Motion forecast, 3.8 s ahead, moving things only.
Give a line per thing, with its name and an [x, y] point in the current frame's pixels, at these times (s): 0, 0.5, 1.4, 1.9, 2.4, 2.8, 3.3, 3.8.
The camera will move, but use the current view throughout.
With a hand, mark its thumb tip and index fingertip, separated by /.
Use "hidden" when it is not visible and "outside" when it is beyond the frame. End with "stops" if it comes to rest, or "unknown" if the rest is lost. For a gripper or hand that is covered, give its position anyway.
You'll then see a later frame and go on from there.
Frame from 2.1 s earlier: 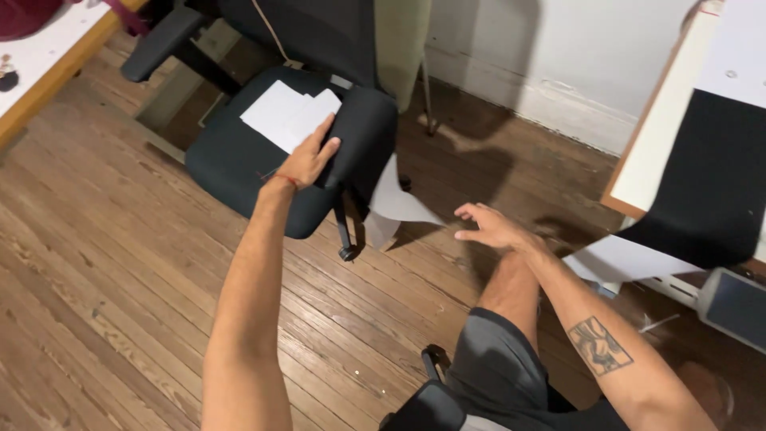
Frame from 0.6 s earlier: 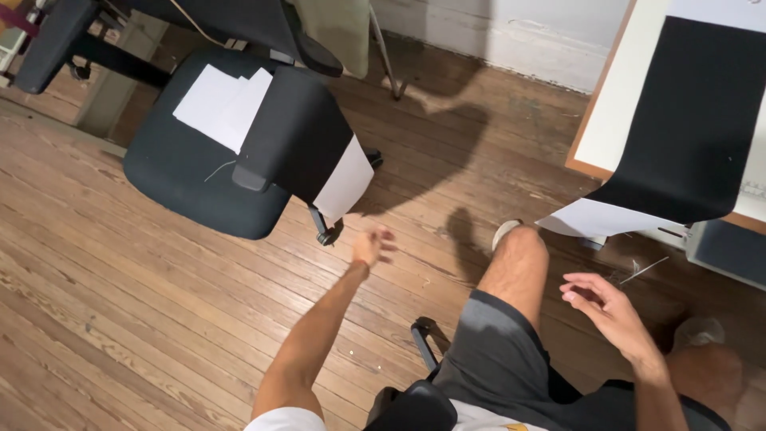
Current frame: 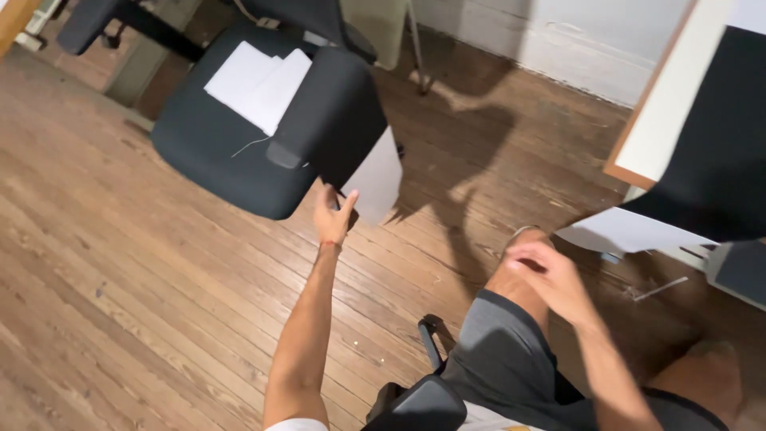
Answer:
black and white fabric strip: [343, 129] [352, 136] [353, 138] [355, 138] [349, 140] [352, 141] [357, 143] [350, 141]
left hand: [355, 192]/[331, 190] [358, 195]/[364, 207] [349, 193]/[355, 204] [353, 190]/[361, 202] [334, 189]/[330, 211] [323, 190]/[334, 200] [328, 188]/[342, 197] [324, 190]/[333, 202]
right hand: [508, 266]/[506, 249] [379, 228]/[374, 212] [422, 279]/[420, 281] [370, 225]/[368, 222] [571, 252]/[568, 250] [653, 304]/[667, 297] [415, 216]/[427, 192] [439, 191]/[434, 192]

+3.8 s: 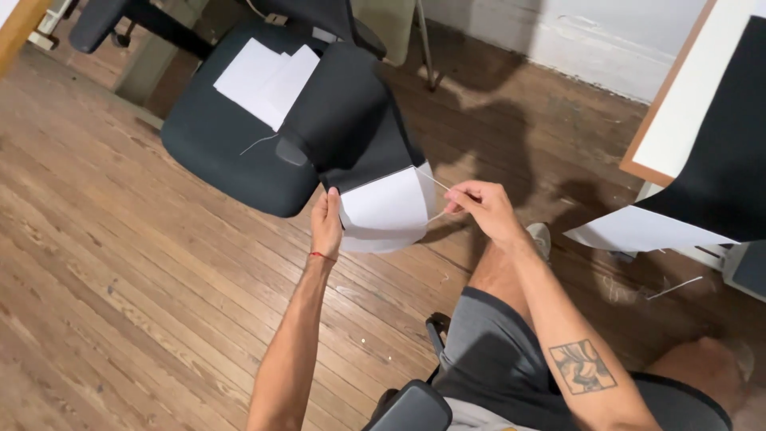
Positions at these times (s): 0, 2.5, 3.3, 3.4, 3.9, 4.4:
black and white fabric strip: [359, 141] [316, 135] [342, 143] [342, 139] [338, 132] [338, 132]
black-handled scissors: hidden hidden [421, 220] [417, 212] [528, 239] outside
left hand: [332, 190]/[342, 201] [379, 175]/[375, 173] [379, 212]/[375, 212] [380, 216]/[378, 215] [434, 211]/[430, 208] [729, 353]/[726, 348]
right hand: [449, 192]/[444, 194] outside [421, 217]/[402, 235] [420, 211]/[402, 223] [526, 263]/[497, 243] outside

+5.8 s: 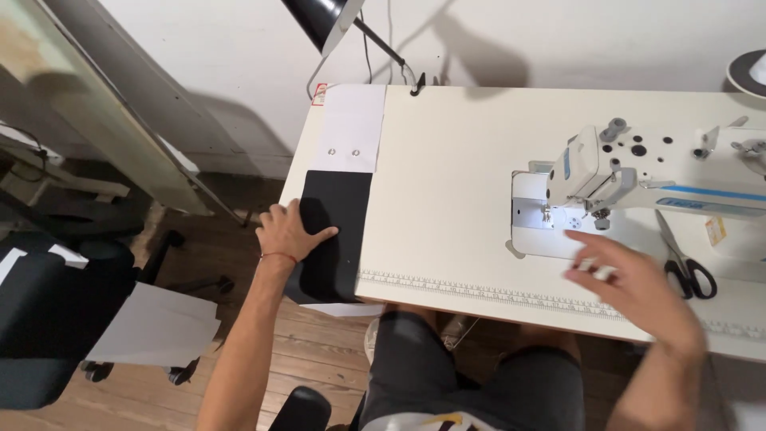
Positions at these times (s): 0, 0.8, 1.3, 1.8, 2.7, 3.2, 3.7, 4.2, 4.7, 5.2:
black and white fabric strip with eyelets: [329, 237] [289, 364] [418, 232] [507, 180] [506, 150] [513, 148] stops
left hand: [337, 231]/[293, 205] [273, 383]/[292, 301] [389, 180]/[374, 162] [540, 216]/[523, 195] [532, 236]/[534, 197] [542, 233]/[534, 214] [546, 228]/[533, 212] [547, 227]/[531, 211] [505, 238]/[497, 204] [538, 310]/[534, 278]
right hand: [570, 280]/[564, 236] [392, 312]/[362, 304] [521, 350]/[502, 332] [548, 313]/[560, 275] [538, 310]/[538, 278] [533, 295]/[539, 263] [531, 301]/[538, 266] [531, 298]/[537, 265] [532, 299]/[539, 267] [541, 314]/[551, 285]

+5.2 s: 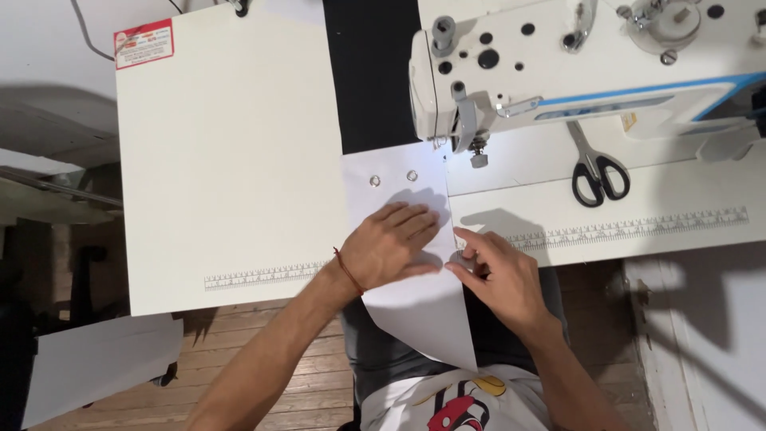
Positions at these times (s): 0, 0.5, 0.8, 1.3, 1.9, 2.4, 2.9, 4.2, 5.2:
left hand: [442, 269]/[437, 228] [415, 220]/[411, 215] [392, 209]/[394, 202] [420, 248]/[418, 242] [436, 219]/[430, 164] [423, 194]/[430, 156] [432, 199]/[436, 163] [431, 202]/[434, 163] [430, 193]/[433, 159]
right hand: [450, 268]/[456, 232] [447, 280]/[450, 265] [445, 281]/[445, 266] [446, 283]/[446, 268] [445, 273]/[449, 243] [407, 223]/[408, 199] [421, 246]/[426, 218] [454, 230]/[455, 202] [652, 181]/[697, 147]

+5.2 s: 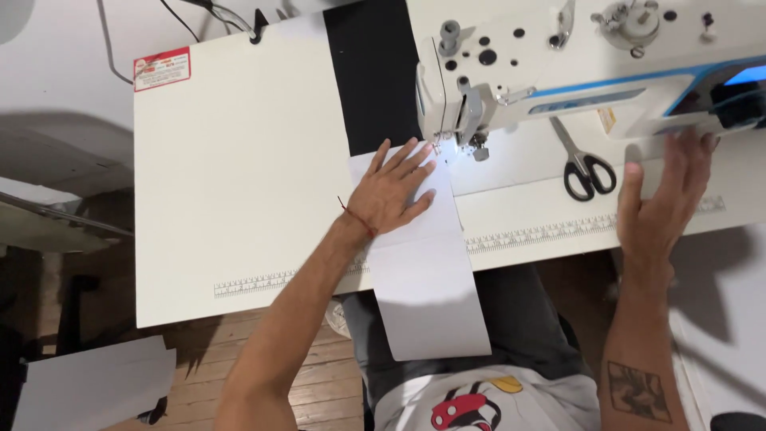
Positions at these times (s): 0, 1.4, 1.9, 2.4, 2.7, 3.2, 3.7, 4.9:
left hand: [433, 192]/[433, 163] [431, 198]/[434, 173] [432, 202]/[435, 176] [432, 202]/[436, 175] [432, 203]/[435, 174] [445, 245]/[436, 170] [447, 233]/[434, 165] [445, 219]/[430, 146]
right hand: [635, 165]/[669, 134] [633, 163]/[662, 142] [633, 164]/[665, 140] [643, 156]/[695, 132] [631, 208]/[615, 215] [460, 335]/[464, 346] [454, 338]/[453, 342] [460, 332]/[463, 338]

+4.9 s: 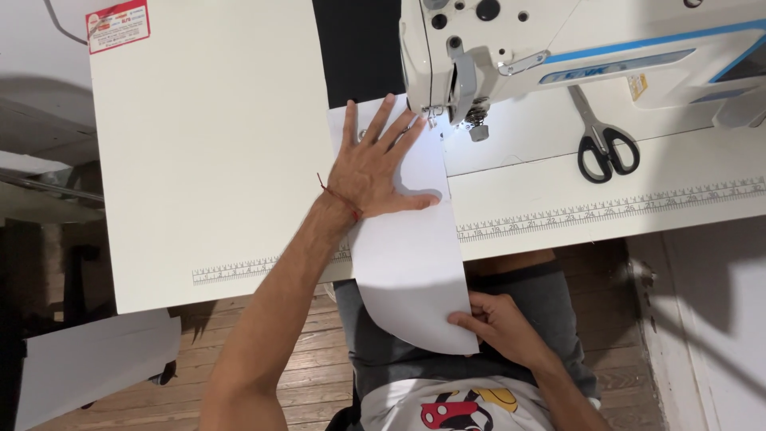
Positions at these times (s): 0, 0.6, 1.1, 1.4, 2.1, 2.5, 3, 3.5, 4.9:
black and white fabric strip with eyelets: [365, 42] [361, 33] [360, 25] [360, 22] [356, 2] outside outside outside outside
left hand: [438, 202]/[422, 118] [435, 188]/[415, 116] [432, 178]/[410, 122] [431, 171]/[418, 102] [428, 162]/[419, 90] [426, 163]/[404, 104] [422, 155]/[400, 103] [423, 142]/[420, 84] [416, 121]/[415, 98]
right hand: [452, 317]/[455, 323] [453, 313]/[446, 307] [453, 306]/[444, 297] [453, 303]/[445, 291] [455, 224]/[449, 199] [445, 229]/[440, 200] [440, 223]/[438, 189] [437, 215]/[436, 179] [650, 161]/[719, 122]

